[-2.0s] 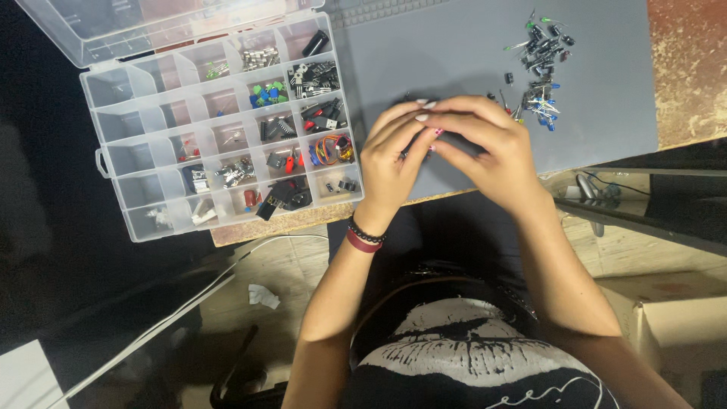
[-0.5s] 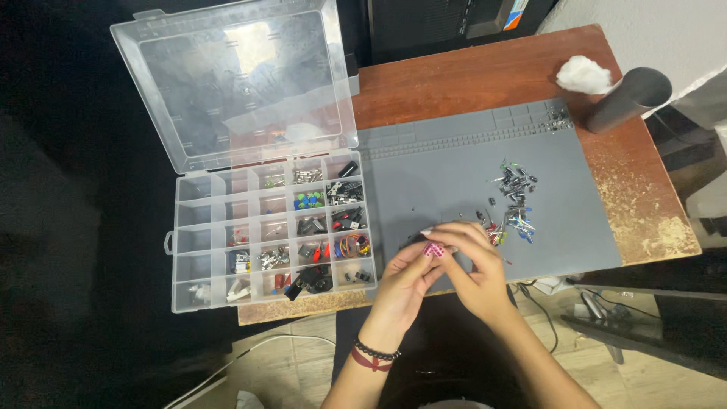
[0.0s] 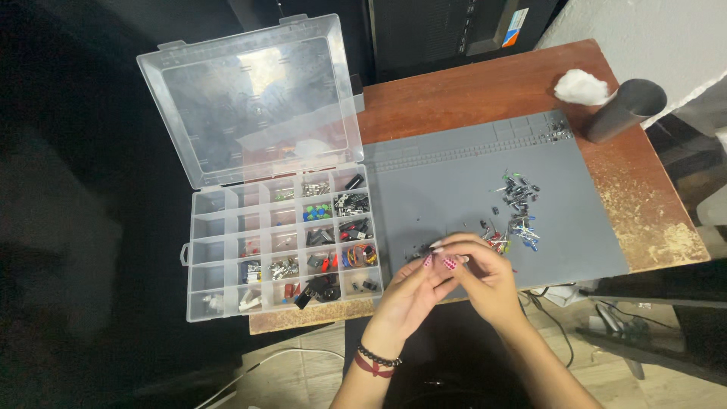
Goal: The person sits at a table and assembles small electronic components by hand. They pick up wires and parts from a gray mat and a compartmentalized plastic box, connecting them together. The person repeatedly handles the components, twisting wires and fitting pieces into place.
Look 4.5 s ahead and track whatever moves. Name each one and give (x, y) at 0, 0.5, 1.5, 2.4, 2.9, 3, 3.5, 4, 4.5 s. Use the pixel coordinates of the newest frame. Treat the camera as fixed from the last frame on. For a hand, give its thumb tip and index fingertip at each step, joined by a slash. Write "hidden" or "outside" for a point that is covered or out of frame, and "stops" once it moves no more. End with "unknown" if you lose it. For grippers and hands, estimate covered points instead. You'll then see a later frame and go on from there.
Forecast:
small clear LED with wire legs: (437, 254) (436, 265) (441, 243) (440, 249) (437, 260) (436, 260) (458, 242) stops
left hand: (429, 263)/(441, 256) (438, 268)/(446, 263) (428, 262)/(437, 239) (428, 255)/(430, 248) (439, 255)/(451, 257) (442, 254)/(452, 255) (435, 255)/(444, 252) (461, 268)/(464, 242) (458, 256)/(461, 243)
right hand: (448, 260)/(441, 256) (448, 278)/(429, 264) (446, 254)/(445, 250) (449, 263)/(447, 248) (443, 270)/(435, 254) (445, 268)/(435, 254) (464, 246)/(466, 242) (462, 249)/(457, 251) (463, 246)/(445, 251)

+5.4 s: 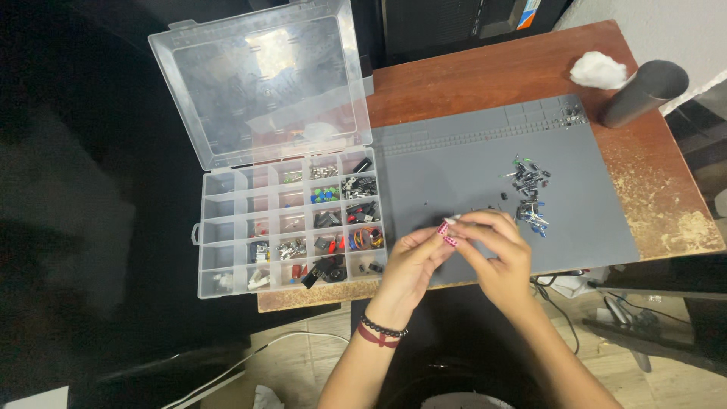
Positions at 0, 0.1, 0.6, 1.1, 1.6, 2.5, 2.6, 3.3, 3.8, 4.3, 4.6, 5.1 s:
small clear LED with wire legs: (445, 228) (448, 227) (480, 215) (466, 219) (450, 225) (432, 241) (441, 237) (439, 233) (451, 231) (445, 236) (356, 254) (206, 285)
left hand: (445, 229)/(453, 226) (445, 232)/(453, 229) (434, 229)/(442, 214) (457, 240)/(465, 218) (444, 227)/(446, 216) (418, 249)/(434, 243) (427, 255)/(439, 241) (422, 260)/(425, 241) (431, 259)/(433, 241) (422, 260)/(425, 244) (357, 273)/(356, 259) (200, 294)/(194, 292)
right hand: (453, 237)/(452, 223) (455, 234)/(454, 224) (492, 216)/(481, 220) (473, 225)/(453, 226) (461, 231)/(449, 244) (436, 243)/(437, 230) (447, 230)/(447, 222) (446, 233)/(445, 246) (470, 231)/(458, 256) (468, 232)/(451, 266) (457, 226)/(439, 263) (461, 219)/(453, 256)

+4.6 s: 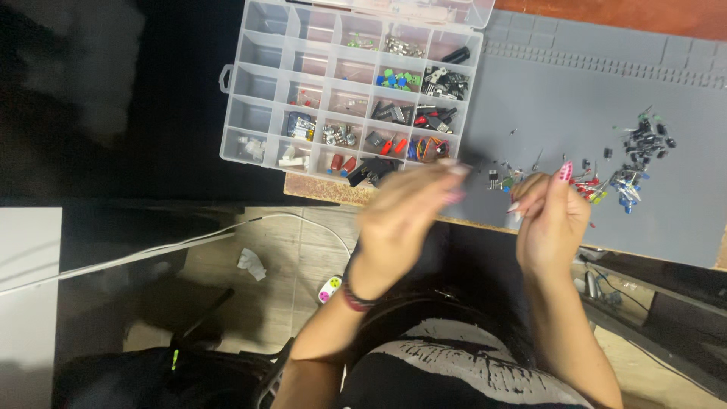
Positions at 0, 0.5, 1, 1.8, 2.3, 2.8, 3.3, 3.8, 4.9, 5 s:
small clear LED with wire legs: (463, 173) (239, 146) hidden hidden hidden hidden hidden hidden hidden hidden
small clear LED with long wire legs: (537, 161) (537, 161) (537, 161) (537, 161) (543, 164) (549, 167) (521, 172) stops
left hand: (454, 195)/(462, 179) (231, 154)/(224, 150) (248, 147)/(243, 152) (533, 223)/(521, 225) (534, 190)/(522, 201) (540, 181)/(543, 180) (523, 172)/(523, 202) (540, 180)/(528, 200) (535, 179)/(523, 210) (532, 180)/(517, 209)
right hand: (566, 173)/(517, 207) (570, 166)/(535, 205) (603, 170)/(565, 206) (550, 170)/(570, 189) (538, 173)/(544, 169) (559, 169)/(550, 164) (564, 176)/(550, 166) (544, 179)/(531, 195) (539, 186)/(528, 201) (536, 183)/(528, 201)

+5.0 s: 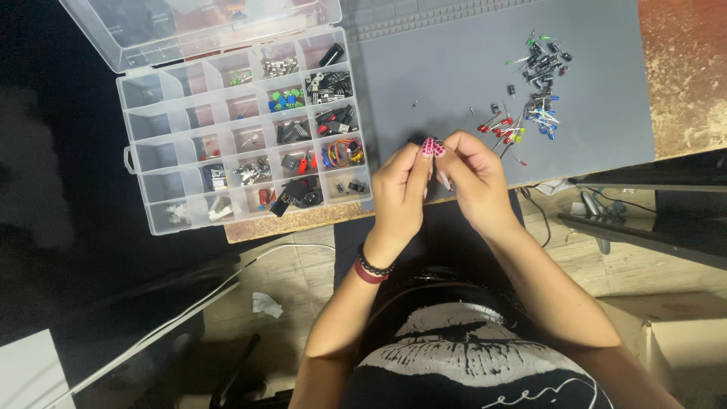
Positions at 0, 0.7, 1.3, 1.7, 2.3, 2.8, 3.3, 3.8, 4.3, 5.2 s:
small clear LED with long wire legs: (434, 141) (433, 145) (436, 150) (444, 145) (435, 151) (444, 158) (442, 151) (451, 139) (437, 144) (440, 144)
left hand: (425, 149)/(427, 180) (424, 153)/(424, 172) (425, 153)/(434, 173) (437, 158)/(438, 144) (437, 165)/(439, 154) (453, 174)/(452, 162) (444, 164)/(446, 154) (448, 152)/(454, 135) (436, 154)/(440, 144) (434, 140)/(437, 134)
right hand: (439, 147)/(439, 166) (443, 153)/(435, 168) (448, 154)/(437, 171) (449, 154)/(435, 166) (432, 164)/(427, 141) (444, 149)/(438, 134) (446, 145)/(439, 136) (457, 141)/(445, 154) (439, 157)/(428, 156) (445, 152)/(436, 154)

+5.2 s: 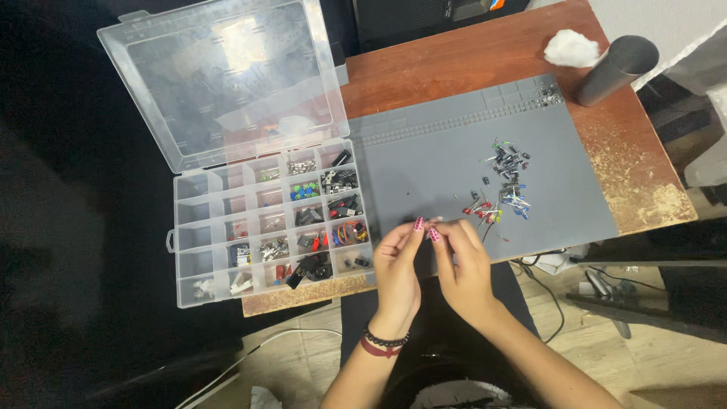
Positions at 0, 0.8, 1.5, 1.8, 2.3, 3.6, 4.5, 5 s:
small clear LED with long wire legs: (428, 225) (447, 226) (447, 229) (450, 226) (442, 221) (439, 232) (440, 227) (428, 228)
left hand: (423, 222)/(426, 218) (447, 242)/(439, 221) (440, 235)/(441, 232) (442, 234)/(440, 226) (436, 231)/(431, 217) (435, 233)/(437, 240) (439, 236)/(438, 221) (423, 226)/(424, 217)
right hand: (432, 231)/(425, 233) (452, 223)/(437, 238) (456, 227)/(443, 244) (457, 223)/(438, 235) (448, 227)/(451, 211) (445, 232)/(438, 248) (446, 232)/(434, 240) (435, 238)/(425, 245)

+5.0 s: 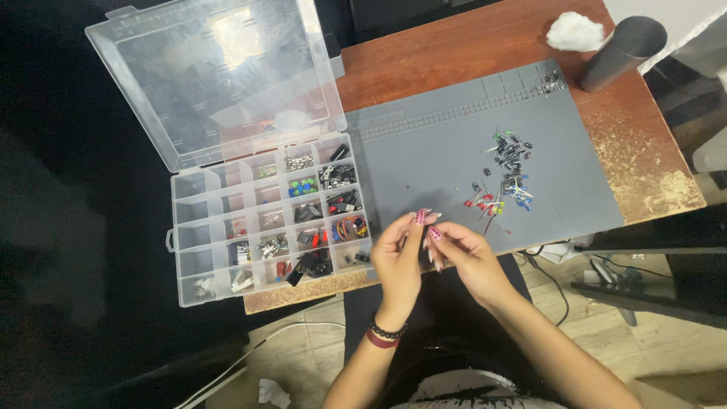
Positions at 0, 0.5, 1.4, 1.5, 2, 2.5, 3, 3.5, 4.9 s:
small clear LED with long wire legs: (428, 223) (437, 224) (444, 233) (443, 233) (445, 227) (437, 225) (446, 225) (454, 227) (438, 216)
left hand: (422, 220)/(423, 212) (450, 238)/(444, 235) (451, 241)/(449, 235) (451, 242)/(449, 236) (446, 236)/(455, 236) (437, 234)/(441, 245) (442, 235)/(451, 227) (453, 242)/(444, 231) (431, 224)/(431, 216)
right hand: (436, 233)/(425, 239) (439, 231)/(437, 222) (442, 222)/(444, 227) (441, 224)/(444, 227) (448, 223)/(452, 218) (437, 223)/(441, 220) (450, 216)/(449, 222) (460, 209)/(453, 216) (444, 222)/(433, 231)

